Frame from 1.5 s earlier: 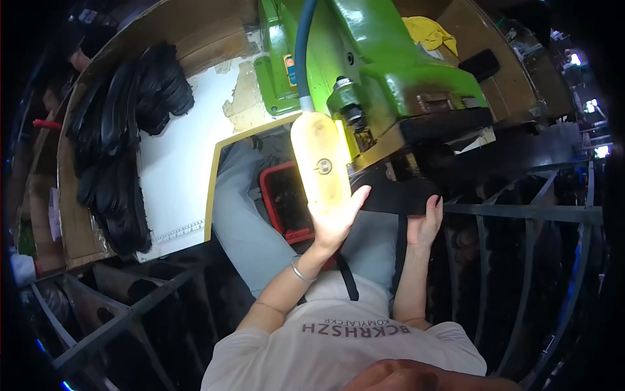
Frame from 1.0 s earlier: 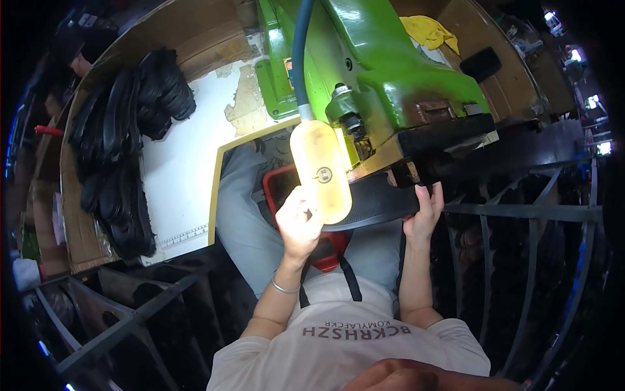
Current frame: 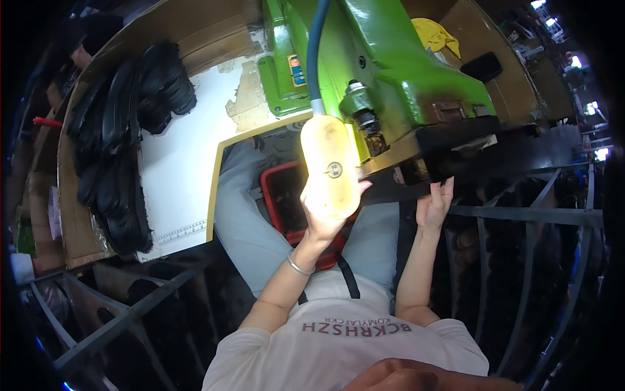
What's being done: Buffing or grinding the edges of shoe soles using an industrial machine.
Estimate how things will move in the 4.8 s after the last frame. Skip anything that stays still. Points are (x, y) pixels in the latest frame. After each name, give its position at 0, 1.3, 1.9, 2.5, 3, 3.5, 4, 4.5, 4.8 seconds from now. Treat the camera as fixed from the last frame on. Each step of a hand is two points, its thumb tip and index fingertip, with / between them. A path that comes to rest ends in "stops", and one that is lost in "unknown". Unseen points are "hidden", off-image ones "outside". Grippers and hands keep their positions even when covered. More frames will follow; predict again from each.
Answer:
black rubber shoe sole: (383, 189) (337, 214) (458, 123) hidden hidden (428, 80) hidden hidden hidden
black rubber shoe sole: (121, 100) (121, 100) (121, 100) (116, 95) (128, 107) (349, 235) (362, 215) (383, 208) (385, 198)
left hand: (360, 191)/(340, 172) (311, 239)/(302, 237) (277, 197)/(273, 187) (138, 103)/(109, 108) (133, 120)/(124, 121) (316, 242)/(279, 193) (375, 188)/(369, 185) (357, 192)/(353, 189) (347, 195)/(342, 188)
right hand: (439, 176)/(440, 164) (354, 187)/(367, 179) (481, 149)/(486, 144) (432, 113)/(435, 112) (370, 174)/(371, 165) (355, 242)/(355, 212) (339, 256)/(338, 230) (401, 230)/(409, 217) (421, 189)/(427, 174)

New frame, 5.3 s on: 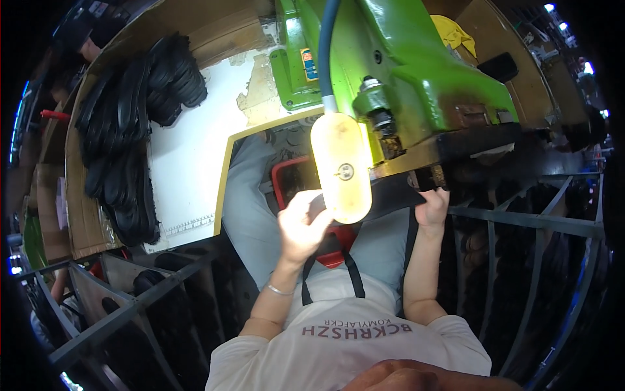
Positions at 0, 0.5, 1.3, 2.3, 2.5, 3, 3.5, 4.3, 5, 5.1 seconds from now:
black rubber shoe sole: (376, 198) (378, 194) (360, 207) (359, 219) (373, 216) (367, 220) (401, 208) (330, 213) (444, 155) (475, 99)
left hand: (336, 210)/(328, 193) (337, 194)/(331, 188) (332, 220)/(324, 206) (350, 211)/(342, 199) (361, 191)/(357, 183) (360, 191)/(356, 183) (357, 203)/(355, 188) (280, 213)/(274, 205) (308, 207)/(305, 199) (268, 180)/(264, 170)
right hand: (417, 182)/(427, 163) (426, 171)/(435, 153) (379, 183)/(388, 159) (373, 183)/(381, 164) (397, 178)/(402, 170) (368, 205)/(376, 185) (434, 216)/(438, 202) (373, 189)/(377, 166) (473, 149)/(479, 140) (491, 131)/(500, 125)

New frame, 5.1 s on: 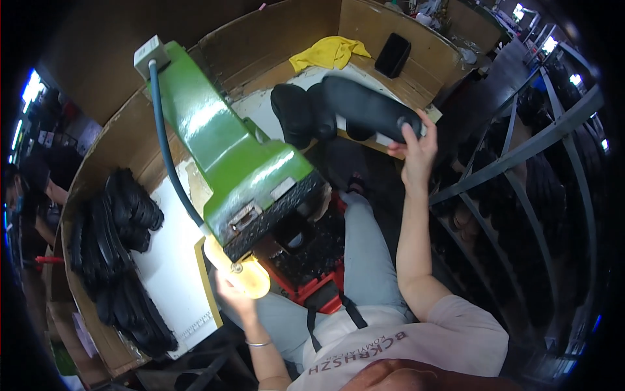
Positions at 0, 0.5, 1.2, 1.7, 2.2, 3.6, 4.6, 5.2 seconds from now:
black rubber shoe sole: (369, 108) (341, 101) hidden hidden hidden hidden hidden hidden
black rubber shoe sole: (132, 195) (133, 203) (121, 234) (307, 277) (329, 267) (312, 265) (317, 264) (323, 266)
left hand: (238, 268)/(232, 262) (145, 205)/(131, 216) (131, 260)/(120, 272) (290, 271)/(284, 261) (319, 250)/(318, 255) (310, 265)/(302, 251) (304, 257)/(299, 254) (304, 247)/(298, 242)
right hand: (400, 125)/(408, 112) (346, 117)/(361, 106) (321, 227)/(322, 224) (329, 293)/(318, 271) (342, 302)/(333, 277) (319, 237)/(320, 220) (327, 225)/(331, 212) (324, 272)/(322, 254)

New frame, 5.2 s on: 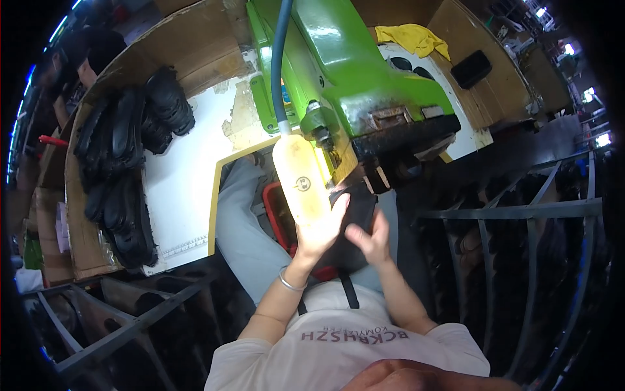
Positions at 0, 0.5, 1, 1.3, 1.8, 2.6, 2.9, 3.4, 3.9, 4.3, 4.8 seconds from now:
black rubber shoe sole: (350, 227) (379, 210) (315, 218) (335, 216) (310, 224) (349, 222) (381, 204) (394, 79) hidden hidden hidden
black rubber shoe sole: (170, 100) (170, 100) (170, 100) (170, 100) (170, 100) (170, 100) (170, 100) (170, 100) (156, 97) (233, 202) (360, 239)
left hand: (340, 201)/(336, 193) (338, 209)/(334, 202) (279, 215)/(273, 202) (300, 227)/(292, 217) (263, 219)/(260, 210) (351, 250)/(342, 244) (326, 235)/(322, 223) (223, 182)/(217, 174) (181, 95)/(163, 95) (239, 231)/(208, 209) (328, 255)/(331, 206)
right hand: (348, 233)/(351, 215) (421, 203)/(421, 191) (371, 192)/(367, 169) (384, 181)/(381, 162) (360, 196)/(362, 182) (343, 197)/(358, 194) (390, 176)/(396, 168) (400, 96)/(416, 90) (362, 177)/(361, 178) (337, 198)/(320, 199) (417, 234)/(385, 231)

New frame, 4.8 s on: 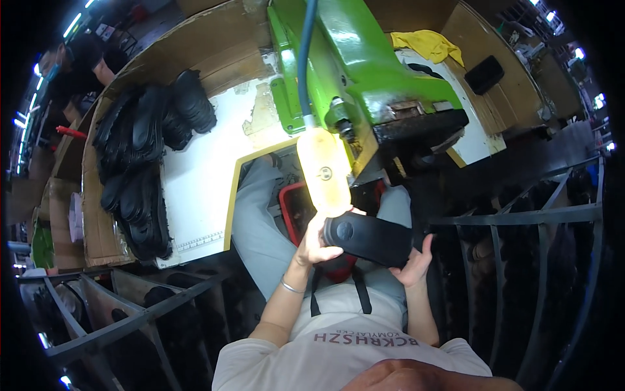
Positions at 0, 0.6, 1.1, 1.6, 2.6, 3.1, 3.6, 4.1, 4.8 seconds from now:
black rubber shoe sole: (373, 239) (371, 229) (386, 206) (374, 202) (373, 201) (324, 225) (360, 225) (389, 215) (335, 222)
left hand: (342, 252)/(346, 205) (371, 203)/(370, 203) (355, 207)/(348, 202) (349, 212)/(346, 201) (340, 208)/(337, 197) (288, 242)/(286, 235) (368, 198)/(363, 197) (350, 213)/(345, 201) (300, 235)/(293, 230)
right hand: (429, 237)/(398, 233) (369, 266)/(368, 242) (433, 186)/(433, 173) (426, 175)/(429, 160) (421, 164)/(423, 148) (356, 198)/(361, 185) (372, 221)/(383, 199) (416, 230)/(420, 214) (355, 206)/(369, 168)

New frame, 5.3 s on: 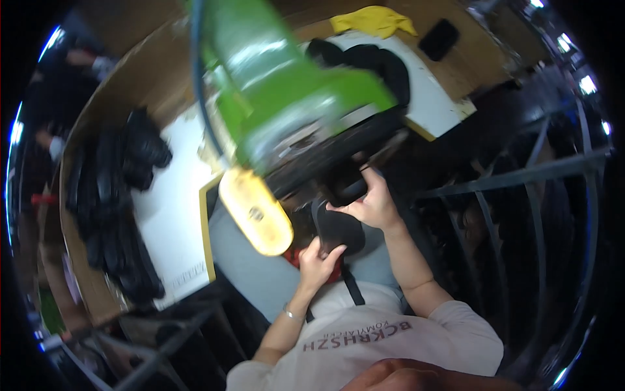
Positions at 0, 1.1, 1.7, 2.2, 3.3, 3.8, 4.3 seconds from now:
black rubber shoe sole: (148, 139) (141, 144) (284, 238) (346, 221) (308, 238) (331, 227) (332, 234)
left hand: (340, 246)/(333, 240) (151, 151)/(132, 161) (267, 269)/(241, 243) (347, 204)/(343, 202) (279, 258)/(274, 250) (317, 235)/(309, 226) (325, 215)/(320, 210)
right hand: (337, 196)/(348, 169) (403, 99)/(409, 91) (335, 212)/(325, 204) (342, 265)/(334, 243) (337, 210)/(339, 182) (356, 194)/(362, 177) (341, 207)/(348, 189)

